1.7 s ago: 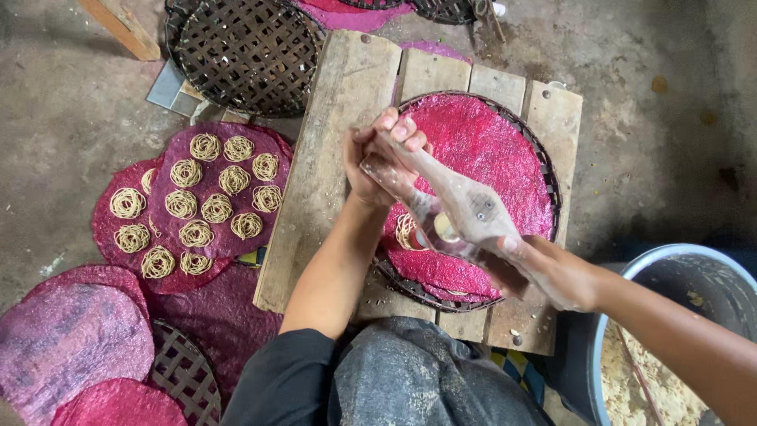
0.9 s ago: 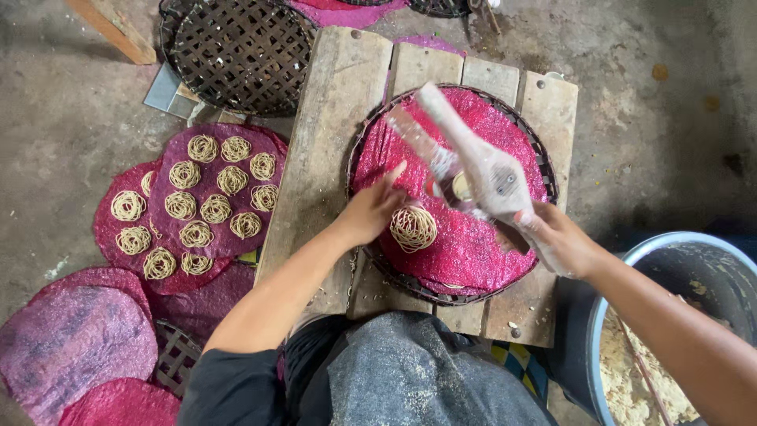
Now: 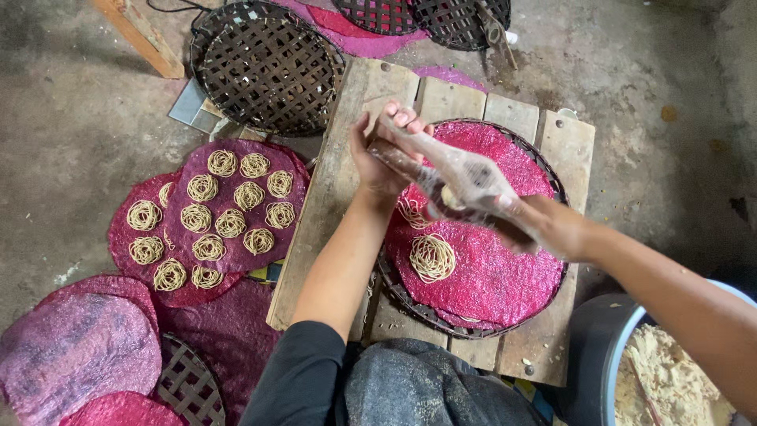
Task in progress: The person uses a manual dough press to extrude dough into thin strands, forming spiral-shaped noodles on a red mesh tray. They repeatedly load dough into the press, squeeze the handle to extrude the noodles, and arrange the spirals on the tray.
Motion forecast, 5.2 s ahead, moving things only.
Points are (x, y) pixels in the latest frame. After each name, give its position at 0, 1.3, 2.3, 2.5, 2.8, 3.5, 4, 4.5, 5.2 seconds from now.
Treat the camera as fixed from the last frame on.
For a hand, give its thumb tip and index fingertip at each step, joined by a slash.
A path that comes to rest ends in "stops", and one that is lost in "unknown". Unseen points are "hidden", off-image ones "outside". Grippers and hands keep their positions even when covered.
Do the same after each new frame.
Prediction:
wooden dough press: (468, 183) (495, 155) (472, 122) (484, 132) (489, 120) (502, 153) (490, 193) (506, 194) (526, 164)
left hand: (360, 108)/(388, 112) (413, 150)/(426, 142) (373, 34)/(413, 53) (388, 49)/(425, 62) (408, 43)/(467, 51) (440, 94)/(468, 86) (410, 105)/(434, 129) (419, 114)/(444, 133) (469, 152)/(471, 156)
right hand: (505, 194)/(512, 243) (525, 174)/(501, 196) (500, 140)/(511, 184) (514, 143)/(523, 188) (521, 139)/(508, 160) (538, 173)/(520, 207) (519, 210)/(517, 238) (535, 211)/(526, 226) (553, 189)/(546, 188)

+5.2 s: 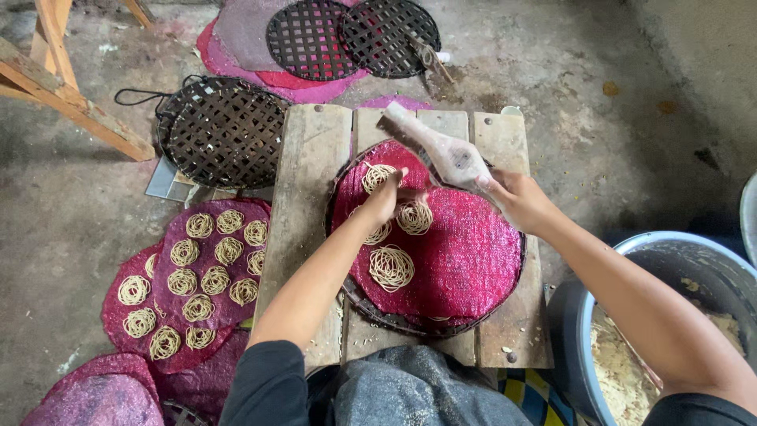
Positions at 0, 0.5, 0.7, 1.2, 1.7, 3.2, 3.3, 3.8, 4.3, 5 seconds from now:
wooden dough press: (454, 162) (469, 250) (457, 254) (455, 254) (484, 253) (576, 249) (575, 248) (576, 249) (571, 239) (562, 229)
left hand: (401, 163)/(411, 166) (373, 180)/(404, 198) (367, 190)/(391, 208) (371, 192)/(390, 211) (406, 194)/(449, 210) (435, 276)/(458, 262) (438, 274)/(453, 262) (438, 267)/(448, 259) (336, 276)/(311, 247) (340, 277)/(322, 247)
right hand: (481, 178)/(481, 179) (504, 260)/(507, 297) (488, 272)/(497, 269) (489, 272)/(488, 264) (522, 271)/(517, 265) (606, 289)/(561, 293) (606, 288)/(563, 293) (608, 291)/(561, 294) (588, 283)/(555, 284) (579, 265)/(549, 271)

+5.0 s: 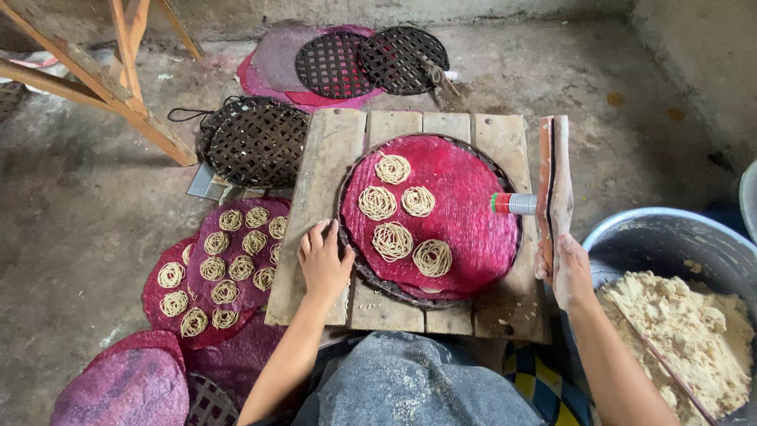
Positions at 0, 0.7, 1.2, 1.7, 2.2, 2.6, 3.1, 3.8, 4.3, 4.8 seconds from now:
wooden dough press: (550, 201) (561, 191) (581, 198) (520, 208) (545, 309) (618, 280) (629, 258) (640, 258) (649, 238) (633, 277)
round woven tray with red mesh: (428, 220) (428, 243) (431, 227) (425, 221) stops
wooden dough spatula: (662, 361) (662, 361) (662, 361) (662, 361) (662, 361) hidden hidden (609, 330) (666, 373) (717, 337)
left hand: (350, 247)/(336, 221) (368, 160)/(376, 148) (341, 211)/(334, 195) (394, 202)/(392, 156) (522, 314)/(558, 303) (586, 245)/(588, 256) (618, 281)/(620, 275) (646, 278)/(657, 242) (661, 260)/(659, 239) (623, 307)/(653, 283)
right hand: (567, 232)/(542, 243) (575, 219)/(546, 230) (590, 242)/(555, 241) (527, 247)/(520, 254) (597, 341)/(601, 322) (738, 384)/outside (659, 345)/(664, 327) (611, 353)/(606, 323) (687, 393)/(665, 375) (684, 320)/(686, 307)

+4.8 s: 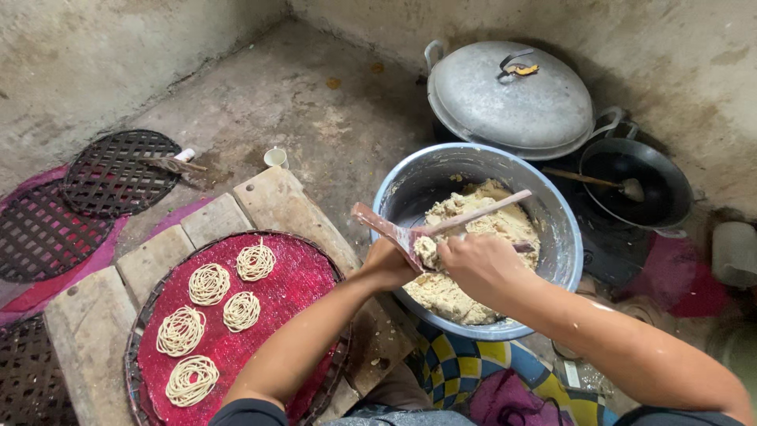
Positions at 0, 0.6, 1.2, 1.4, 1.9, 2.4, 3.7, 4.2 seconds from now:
wooden dough press: (416, 239) (408, 231) (401, 204) (406, 196) (391, 177) (342, 307) (222, 377) (209, 379)
wooden dough spatula: (479, 247) (487, 243) (471, 226) (445, 239) (480, 254) (516, 277) stops
left hand: (427, 267)/(430, 232) (418, 250)/(425, 218) (409, 216)/(404, 188) (413, 207)/(400, 168) (397, 196)/(376, 168) (346, 348)/(350, 305) outside/(81, 416) outside/(86, 409)
right hand: (456, 255)/(451, 242) (480, 252)/(466, 244) (489, 242)/(484, 234) (452, 262)/(443, 238) (474, 267)/(466, 256) (398, 247)/(360, 196) (260, 347)/(304, 356) (241, 359)/(303, 360)

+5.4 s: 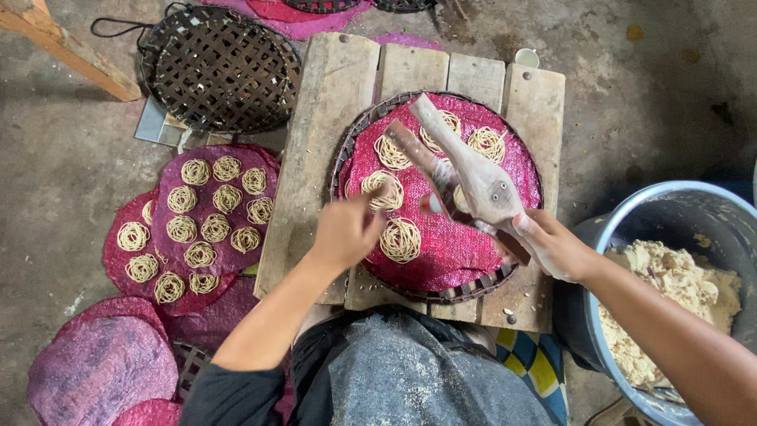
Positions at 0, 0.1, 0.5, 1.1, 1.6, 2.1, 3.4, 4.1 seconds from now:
wooden dough press: (485, 195) (480, 202) (474, 196) (472, 199) (492, 185) (515, 188) (541, 207) (561, 194)
left hand: (385, 208)/(386, 181) (371, 171)/(401, 153) (366, 109)/(399, 134) (368, 117)/(399, 138) (418, 128)/(452, 152) (446, 166)/(452, 149) (457, 116)/(478, 147) (487, 198)/(482, 169)
right hand: (513, 213)/(497, 221) (515, 220)/(494, 239) (501, 211)/(512, 250) (504, 209)/(513, 252) (525, 199)/(516, 225) (546, 210)/(528, 231) (573, 226)/(567, 237) (587, 223)/(568, 218)

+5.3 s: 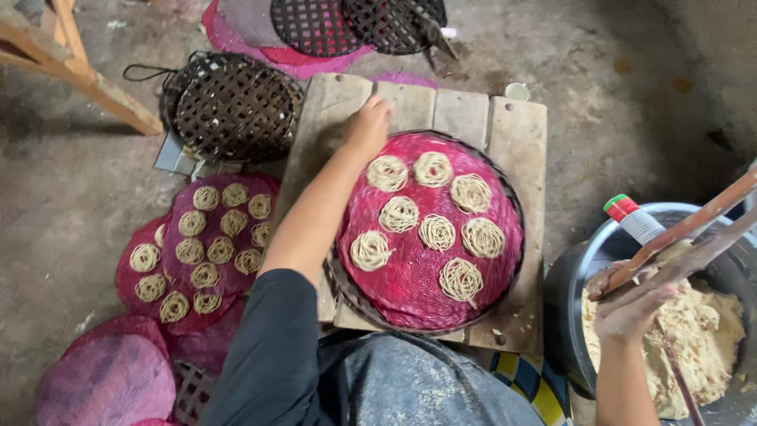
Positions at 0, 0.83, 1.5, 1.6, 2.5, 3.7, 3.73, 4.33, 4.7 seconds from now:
wooden dough press: (674, 254) (357, 368) (347, 239) (319, 220) (346, 209) (648, 264) (651, 266) (664, 256) (664, 300)
wooden dough spatula: (677, 369) (677, 369) (677, 369) (677, 369) hidden (638, 331) (631, 331) (629, 351) (753, 366)
left hand: (393, 114)/(402, 103) (351, 346)/(362, 328) (339, 273)/(352, 259) (323, 259)/(327, 248) (354, 221)/(345, 200) (652, 285)/(664, 250) (656, 285)/(669, 251) (669, 273)/(684, 244) (660, 324)/(695, 299)
right hand: (671, 301)/(615, 275) (401, 378)/(421, 347) (417, 197)/(414, 180) (389, 218)/(385, 194) (408, 233)/(397, 216) (636, 350)/(633, 346) (627, 348)/(626, 344) (634, 381)/(623, 368) (755, 390)/(750, 380)

